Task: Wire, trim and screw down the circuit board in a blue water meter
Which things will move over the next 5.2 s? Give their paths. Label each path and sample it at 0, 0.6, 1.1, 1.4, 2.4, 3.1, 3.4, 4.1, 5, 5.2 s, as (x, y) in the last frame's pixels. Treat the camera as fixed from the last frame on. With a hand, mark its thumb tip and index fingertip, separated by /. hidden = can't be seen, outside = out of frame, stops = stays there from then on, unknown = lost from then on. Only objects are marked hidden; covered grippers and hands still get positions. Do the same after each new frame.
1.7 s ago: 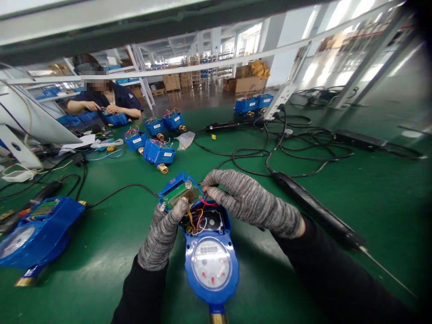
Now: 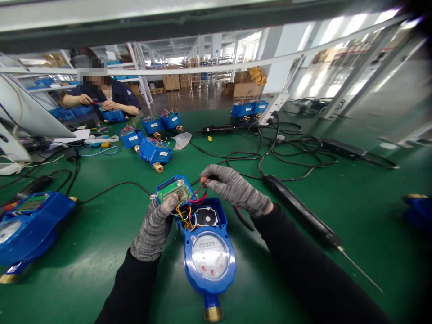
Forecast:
left hand: (177, 195)/(181, 183) (176, 195)/(183, 182) (178, 198)/(185, 188) (178, 197)/(185, 187) (183, 202)/(188, 191) (184, 201)/(181, 192) (188, 198)/(187, 187) (181, 197)/(188, 188) (174, 199)/(188, 193) (176, 201)/(188, 191)
right hand: (207, 183)/(201, 183) (198, 195)/(197, 195) (198, 195)/(196, 196) (197, 196)/(192, 192) (196, 200)/(200, 205) (195, 198)/(196, 197) (195, 193)/(198, 199) (195, 197)/(198, 201) (192, 192)/(189, 193) (193, 193)/(188, 193)

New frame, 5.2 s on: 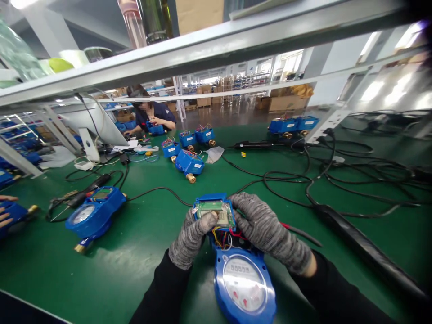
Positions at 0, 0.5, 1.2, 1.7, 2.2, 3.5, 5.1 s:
left hand: (220, 214)/(230, 207) (219, 213)/(228, 208) (218, 208)/(223, 203) (221, 209)/(225, 204) (227, 212)/(226, 207) (218, 209)/(222, 201) (226, 218)/(226, 214)
right hand: (233, 210)/(226, 208) (235, 210)/(231, 209) (247, 206)/(242, 206) (236, 223)/(233, 210) (234, 214)/(235, 215) (234, 211)/(234, 215) (247, 229)/(244, 217)

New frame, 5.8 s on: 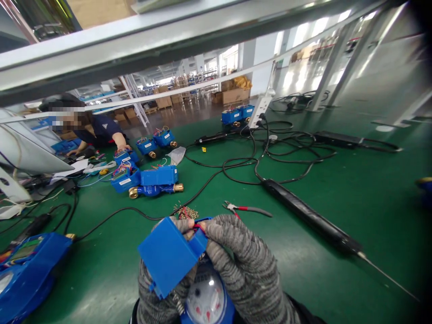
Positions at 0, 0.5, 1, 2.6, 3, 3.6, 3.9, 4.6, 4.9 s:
green circuit board with LCD in blue holder: (171, 256) (184, 277) (196, 279) (192, 275) (195, 275) (198, 259) (203, 223) (188, 218) (192, 220)
left hand: (197, 253)/(189, 230) (195, 263)/(194, 241) (188, 278)/(189, 239) (190, 261)/(201, 253) (192, 260)/(206, 251) (184, 250)/(199, 231) (178, 239)/(191, 216) (164, 241)/(174, 228) (180, 246)/(185, 240)
right hand: (210, 242)/(206, 229) (214, 258)/(204, 234) (229, 268)/(216, 246) (231, 272)/(213, 249) (232, 280)/(214, 252) (228, 262)/(217, 237) (218, 233)/(212, 222) (202, 221)/(195, 217) (201, 226)/(200, 221)

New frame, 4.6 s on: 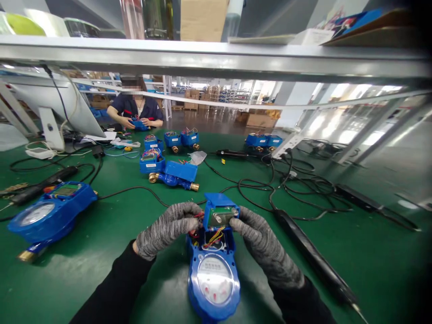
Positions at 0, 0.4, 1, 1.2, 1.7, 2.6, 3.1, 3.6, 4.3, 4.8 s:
left hand: (202, 224)/(206, 217) (215, 232)/(213, 230) (215, 232)/(198, 234) (207, 220)/(203, 227) (204, 225)/(207, 215) (203, 224)/(200, 232) (200, 214)/(197, 228) unknown
right hand: (230, 220)/(224, 216) (230, 224)/(225, 220) (232, 227)/(224, 220) (232, 226)/(223, 219) (231, 225)/(222, 219) (231, 224)/(218, 213) (232, 223)/(218, 214) (231, 223)/(218, 212) (229, 222)/(214, 216) (238, 224)/(226, 223)

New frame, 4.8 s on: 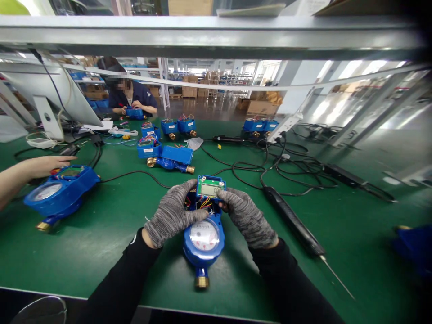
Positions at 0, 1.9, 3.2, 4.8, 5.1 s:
green circuit board with LCD in blue holder: (211, 188) (205, 197) stops
left hand: (205, 212)/(195, 180) (202, 215)/(190, 194) (195, 213)/(188, 179) unknown

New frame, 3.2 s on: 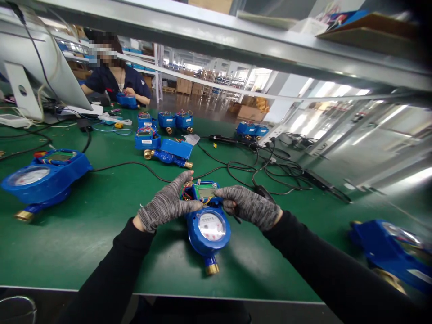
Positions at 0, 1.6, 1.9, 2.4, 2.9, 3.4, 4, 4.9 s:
right hand: (217, 198)/(212, 200) (217, 195)/(214, 200) (219, 200)/(215, 200) (223, 200)/(221, 189) (220, 205)/(218, 200) (219, 204)/(217, 199) (217, 203)/(214, 200) (212, 205)/(214, 180)

